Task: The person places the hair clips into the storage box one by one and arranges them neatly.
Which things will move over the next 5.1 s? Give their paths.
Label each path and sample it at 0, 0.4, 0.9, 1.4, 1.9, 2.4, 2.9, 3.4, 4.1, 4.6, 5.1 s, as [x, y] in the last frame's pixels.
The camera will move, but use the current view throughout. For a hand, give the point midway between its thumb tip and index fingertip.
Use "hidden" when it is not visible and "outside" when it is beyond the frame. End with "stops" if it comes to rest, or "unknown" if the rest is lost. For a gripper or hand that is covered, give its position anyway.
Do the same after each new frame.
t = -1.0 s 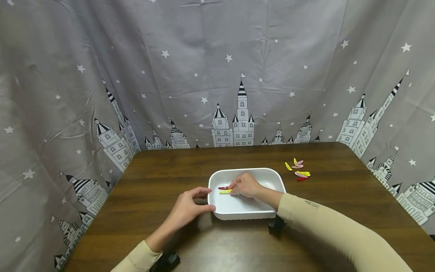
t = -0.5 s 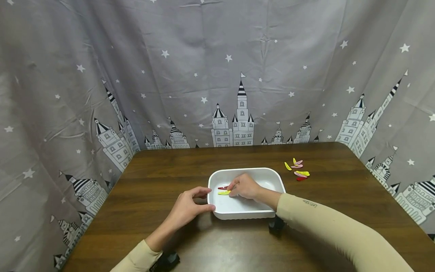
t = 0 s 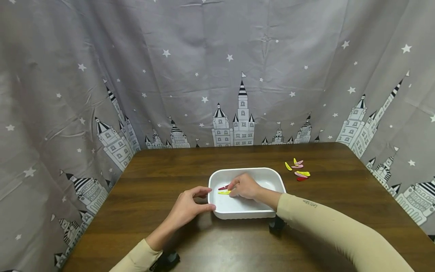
right hand: [221, 193] [221, 193] [220, 190] [225, 182] [239, 173] [257, 166] [272, 162] [281, 161] [290, 162] [296, 165] [298, 170]

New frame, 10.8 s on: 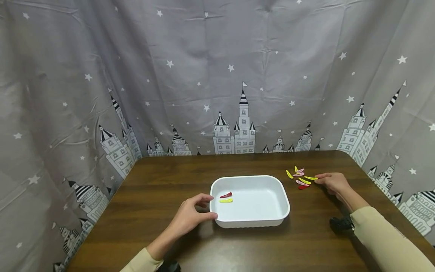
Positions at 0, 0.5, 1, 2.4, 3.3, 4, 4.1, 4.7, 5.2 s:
yellow hair clip: [311, 178] [312, 176] [309, 172] [292, 167] [271, 170] [253, 176] [250, 177] [240, 182] [236, 190]
right hand: [305, 180] [306, 178] [304, 174] [286, 167] [267, 170] [249, 176] [246, 177] [237, 181] [232, 189]

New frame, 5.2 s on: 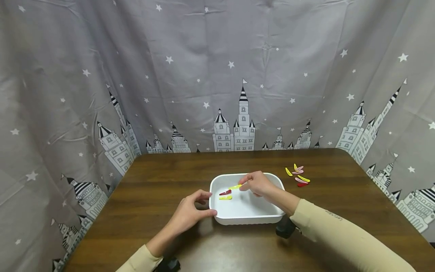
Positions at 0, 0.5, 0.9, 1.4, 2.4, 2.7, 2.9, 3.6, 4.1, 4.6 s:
yellow hair clip: [235, 187] [234, 194] [233, 200] [231, 203] [229, 202] stops
right hand: [231, 187] [230, 194] [229, 198] [228, 203] [226, 203] [225, 203] [224, 203] [224, 202] [225, 202] [232, 192]

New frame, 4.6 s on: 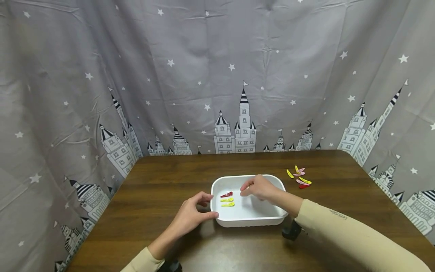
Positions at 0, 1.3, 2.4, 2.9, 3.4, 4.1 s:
right hand: [233, 193] [267, 165] [297, 168] [302, 174] [302, 177] [300, 180]

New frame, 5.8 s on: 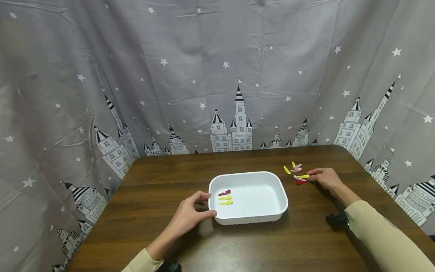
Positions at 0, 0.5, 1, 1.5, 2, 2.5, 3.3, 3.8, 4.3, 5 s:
yellow hair clip: [303, 177] [304, 176] [303, 176] [303, 175] [305, 173] [304, 171] [300, 167] [298, 165] [289, 165] [272, 165]
right hand: [298, 176] [299, 175] [299, 176] [299, 175] [300, 175] [300, 171] [297, 167] [293, 165] [285, 164] [269, 166]

